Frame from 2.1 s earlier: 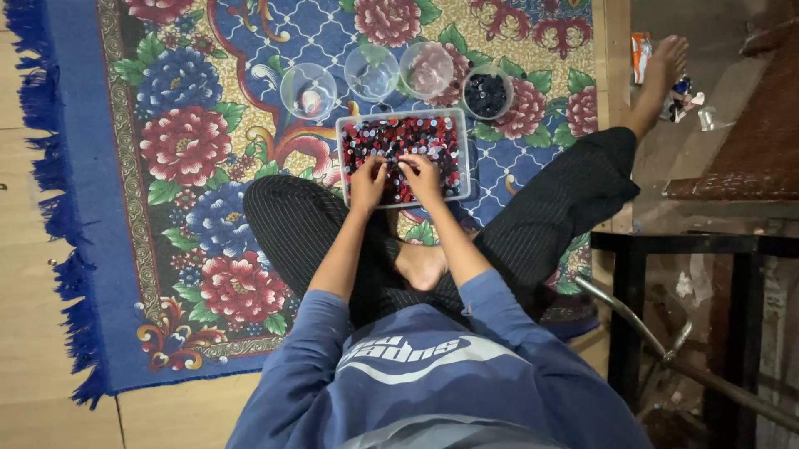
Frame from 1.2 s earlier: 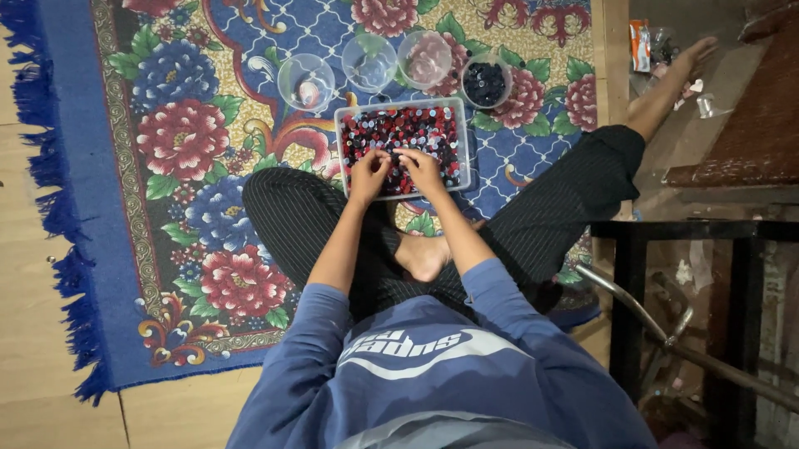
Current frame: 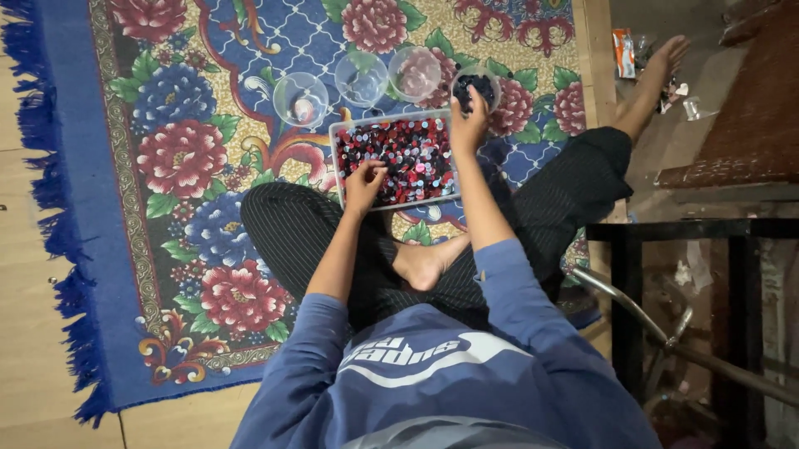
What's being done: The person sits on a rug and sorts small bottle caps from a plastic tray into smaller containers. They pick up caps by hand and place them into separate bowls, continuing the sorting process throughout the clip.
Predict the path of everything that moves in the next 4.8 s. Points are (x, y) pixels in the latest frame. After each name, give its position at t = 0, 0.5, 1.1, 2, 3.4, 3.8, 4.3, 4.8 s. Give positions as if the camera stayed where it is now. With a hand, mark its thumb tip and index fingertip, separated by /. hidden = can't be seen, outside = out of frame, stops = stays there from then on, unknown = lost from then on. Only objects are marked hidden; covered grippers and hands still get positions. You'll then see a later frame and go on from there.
small black caps: hidden hidden hidden hidden (393, 177) (404, 171) (469, 111) hidden
left hand: (385, 171)/(384, 163) (389, 181)/(382, 168) (381, 175)/(378, 170) (390, 179)/(388, 170) (390, 181)/(386, 175) (391, 187)/(386, 172) (390, 184)/(389, 178) (386, 178)/(381, 177)
right hand: (453, 101)/(470, 86) (393, 181)/(390, 170) (394, 174)/(395, 168) (396, 176)/(391, 171) (394, 179)/(392, 174) (401, 172)/(401, 167) (460, 111)/(464, 109) (396, 175)/(401, 154)

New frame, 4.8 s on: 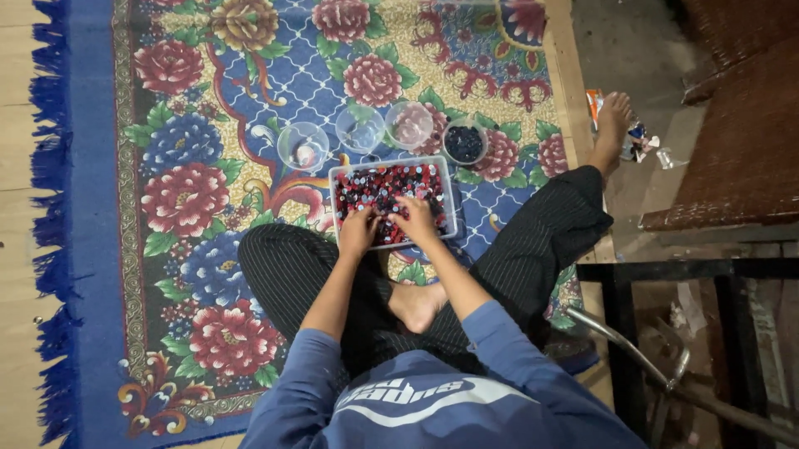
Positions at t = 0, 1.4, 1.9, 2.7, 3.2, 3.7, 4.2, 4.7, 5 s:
left hand: (379, 219)/(375, 217) (380, 215)/(377, 205) (375, 211)/(369, 203) (379, 211)/(374, 205) (385, 221)/(382, 208) (376, 197)/(376, 192) (380, 219)/(370, 185) (378, 214)/(378, 209) (378, 212)/(375, 208)

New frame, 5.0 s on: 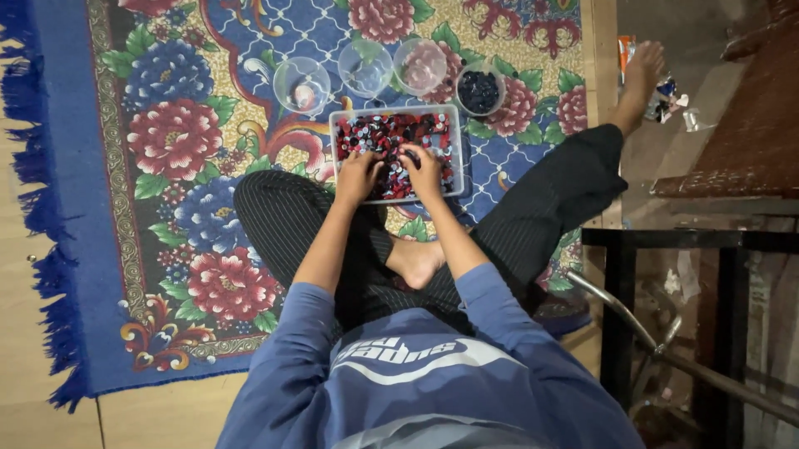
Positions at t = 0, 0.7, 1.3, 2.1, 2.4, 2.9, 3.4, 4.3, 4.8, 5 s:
small black caps: (409, 155) hidden hidden hidden hidden hidden (391, 160) (392, 158) (391, 159) (399, 156)
right hand: (399, 155)/(402, 144) (395, 156)/(394, 148) (384, 163)/(384, 153) (385, 164)/(380, 156) (389, 163)/(381, 153) (393, 162)/(384, 150) (393, 161)/(387, 151) (392, 163)/(390, 148) (394, 161)/(390, 150) (402, 158)/(396, 147)

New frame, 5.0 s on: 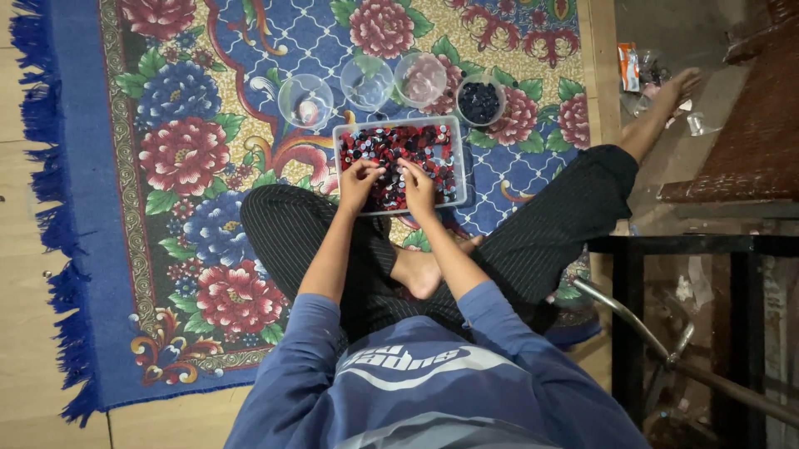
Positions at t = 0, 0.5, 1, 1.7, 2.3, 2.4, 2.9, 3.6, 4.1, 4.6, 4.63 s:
small black caps: (402, 166) (475, 109) hidden hidden hidden hidden hidden hidden hidden hidden hidden
left hand: (385, 170)/(378, 164) (384, 172)/(381, 166) (390, 176)/(389, 169) (393, 188)/(387, 166) (403, 189)/(381, 160) (403, 202)/(382, 164) (405, 203)/(384, 162) (376, 170)/(371, 151) (375, 176)/(372, 160) (384, 178)/(375, 157) (385, 178)/(376, 158)
right hand: (405, 168)/(398, 157) (469, 114)/(475, 105) (387, 182)/(388, 168) (430, 154)/(434, 145) (414, 178)/(424, 162) (409, 192)/(424, 170) (394, 187)/(415, 165) (417, 174)/(411, 159) (412, 174)/(415, 159) (397, 158)/(398, 145) (397, 158)/(397, 146)

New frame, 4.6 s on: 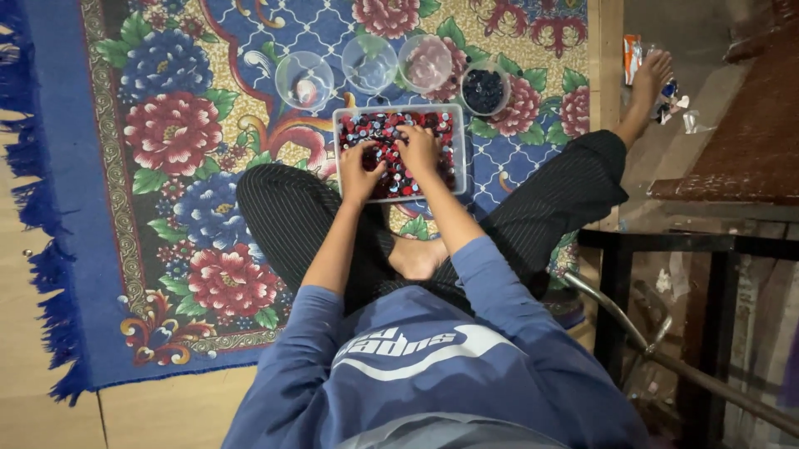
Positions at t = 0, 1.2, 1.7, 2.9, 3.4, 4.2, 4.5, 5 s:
small black caps: hidden (406, 153) (414, 156) (486, 99) hidden hidden hidden hidden
left hand: (384, 163)/(375, 142) (379, 153)/(380, 151) (390, 148)/(386, 139) (384, 158)/(375, 158) (390, 171)/(381, 157) (388, 160)/(389, 153) (386, 157)/(389, 151) (377, 154)/(378, 147)
right hand: (396, 142)/(397, 130) (403, 156)/(406, 144) (411, 156)/(413, 150) (477, 100)/(487, 89) (380, 164)/(383, 158) (392, 160)/(391, 150) (397, 157)/(397, 146) (462, 108)/(466, 102)

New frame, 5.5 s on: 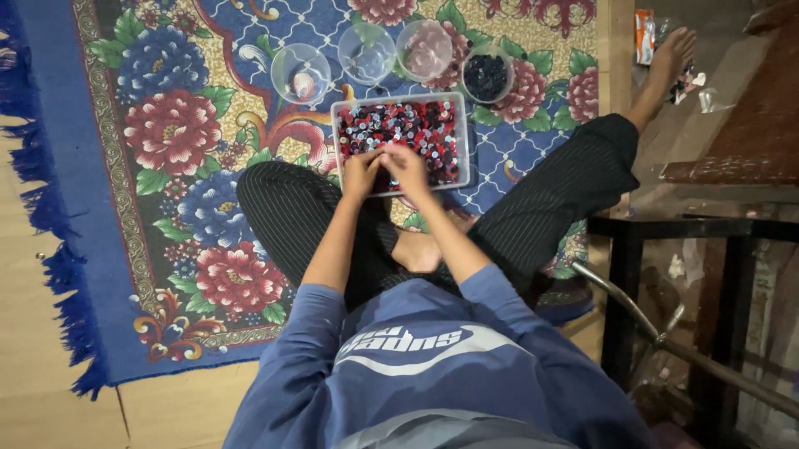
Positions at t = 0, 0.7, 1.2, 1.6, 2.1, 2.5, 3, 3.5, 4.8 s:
small black cap: hidden (388, 160) (389, 159) (404, 145) (480, 96) hidden hidden hidden hidden
left hand: (383, 157)/(386, 150) (380, 165)/(388, 146) (376, 176)/(377, 133) (376, 168)/(373, 129) (383, 157)/(369, 130) (398, 188)/(374, 140) (392, 183)/(377, 147) (371, 155)/(367, 148) (378, 157)/(377, 144)
right hand: (378, 157)/(382, 146) (383, 163)/(384, 157) (385, 162)/(385, 154) (404, 144)/(402, 144) (465, 104)/(481, 91) (401, 173)/(418, 147) (384, 173)/(402, 144) (416, 138)/(419, 119) (397, 143)/(400, 138)

